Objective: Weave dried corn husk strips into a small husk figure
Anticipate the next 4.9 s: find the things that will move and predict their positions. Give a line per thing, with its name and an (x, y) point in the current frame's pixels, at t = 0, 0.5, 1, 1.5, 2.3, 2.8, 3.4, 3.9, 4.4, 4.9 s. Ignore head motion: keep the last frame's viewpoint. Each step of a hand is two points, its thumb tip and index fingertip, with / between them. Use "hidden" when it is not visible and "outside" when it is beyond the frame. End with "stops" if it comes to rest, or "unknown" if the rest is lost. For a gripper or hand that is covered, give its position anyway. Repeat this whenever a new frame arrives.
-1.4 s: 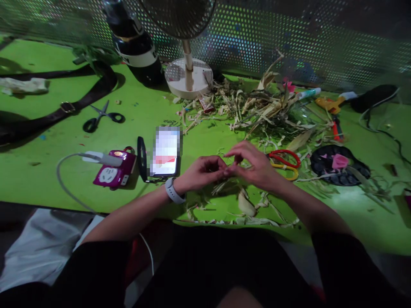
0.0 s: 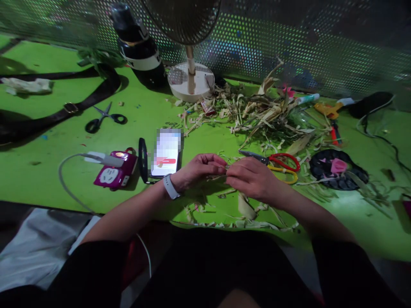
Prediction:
woven bunch of dried corn husk strips: (225, 174) (226, 170) (230, 168) stops
left hand: (224, 172)/(225, 166) (224, 171)/(223, 164) (220, 172)/(228, 169) (220, 169)/(225, 166) (219, 168)/(223, 170) (223, 172)/(226, 166) (219, 172)/(220, 170) stops
right hand: (231, 183)/(227, 184) (232, 175)/(226, 171) (234, 168)/(227, 163) (235, 163)/(232, 165) (235, 168)/(235, 171) (235, 168)/(234, 171) (238, 166)/(239, 169) (233, 167)/(233, 170) (233, 166)/(235, 169) (235, 165)/(238, 169)

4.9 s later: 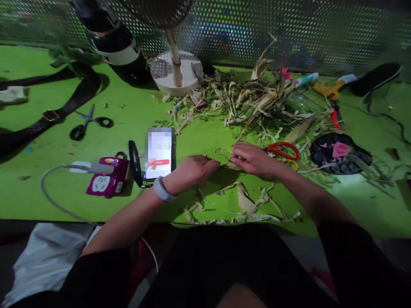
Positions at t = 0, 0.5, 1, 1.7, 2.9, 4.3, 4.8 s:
woven bunch of dried corn husk strips: (225, 163) (227, 172) (225, 171) (225, 176) (235, 146) (223, 138) (219, 140)
left hand: (217, 169)/(216, 169) (222, 177)/(221, 178) (221, 173)/(223, 171) (229, 172)/(228, 184) (227, 164)/(228, 171) (222, 157)/(218, 156) (216, 151)/(220, 158)
right hand: (231, 160)/(235, 164) (228, 171)/(235, 178) (236, 158)/(232, 151) (237, 157)/(226, 161) (237, 136)/(243, 141) (222, 145)/(226, 144) (222, 143)/(224, 148)

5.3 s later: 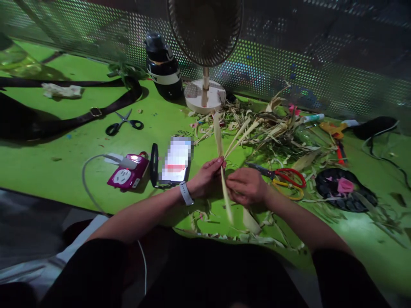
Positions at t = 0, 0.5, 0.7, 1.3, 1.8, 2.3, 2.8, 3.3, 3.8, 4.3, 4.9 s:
woven bunch of dried corn husk strips: (223, 161) (224, 160) (221, 162) (223, 161) (228, 160) (232, 161) (239, 157) (239, 159) (240, 165) (238, 157) (237, 158)
left hand: (227, 160)/(225, 169) (227, 159)/(225, 164) (224, 157)/(223, 162) (226, 159)/(224, 163) (231, 165)/(228, 162) (231, 166)/(229, 167) (231, 166)/(230, 165) (230, 167)/(230, 165) (230, 168)/(229, 163) (227, 168)/(225, 167) (231, 165)/(227, 163)
right hand: (230, 185)/(226, 185) (238, 174)/(237, 178) (228, 188)/(228, 188) (229, 179)/(224, 175) (232, 174)/(229, 171) (235, 175)/(229, 171) (238, 166)/(234, 163) (235, 167)/(231, 166) (232, 162)/(232, 166) (241, 168)/(236, 166) (242, 168)/(237, 167)

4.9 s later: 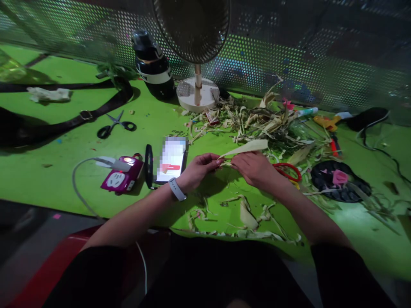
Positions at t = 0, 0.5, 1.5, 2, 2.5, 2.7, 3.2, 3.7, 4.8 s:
woven bunch of dried corn husk strips: (232, 155) (231, 157) (231, 158) (231, 159) (228, 156) (224, 149) (226, 153) (221, 153) (225, 150)
left hand: (225, 162)/(222, 161) (226, 163)/(222, 163) (226, 170)/(224, 170) (229, 172)/(225, 170) (220, 162)/(217, 162) (218, 157)/(214, 156) (223, 161)/(223, 162) (220, 158)/(220, 158) (220, 157)/(222, 155)
right hand: (237, 165)/(232, 164) (234, 166)/(228, 166) (231, 165)/(228, 164) (229, 166)/(230, 164) unknown

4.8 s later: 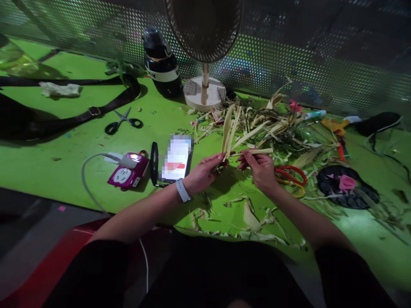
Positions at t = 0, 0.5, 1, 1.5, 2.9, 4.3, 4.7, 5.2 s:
left hand: (226, 157)/(228, 155) (228, 162)/(230, 156) (229, 162)/(229, 159) (228, 163)/(229, 157) (220, 152)/(230, 158) (230, 162)/(234, 166) (222, 155)/(231, 161) (230, 163)/(230, 165)
right hand: (245, 153)/(241, 155) (245, 150)/(244, 154) (240, 158)/(241, 158) (237, 158)/(238, 157) (232, 163)/(232, 163) (232, 169)/(227, 166) (231, 171)/(228, 163) (235, 164)/(231, 160)

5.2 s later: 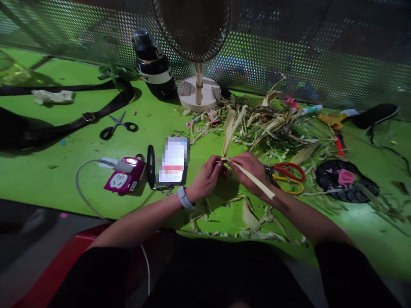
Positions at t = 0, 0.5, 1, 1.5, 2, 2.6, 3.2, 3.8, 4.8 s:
right hand: (231, 164)/(227, 160) (230, 173)/(220, 170) (231, 170)/(226, 165) (239, 154)/(233, 160) (232, 164)/(229, 163) (232, 164)/(233, 164) (228, 169)/(225, 155) (236, 164)/(228, 160) (230, 168)/(226, 167)

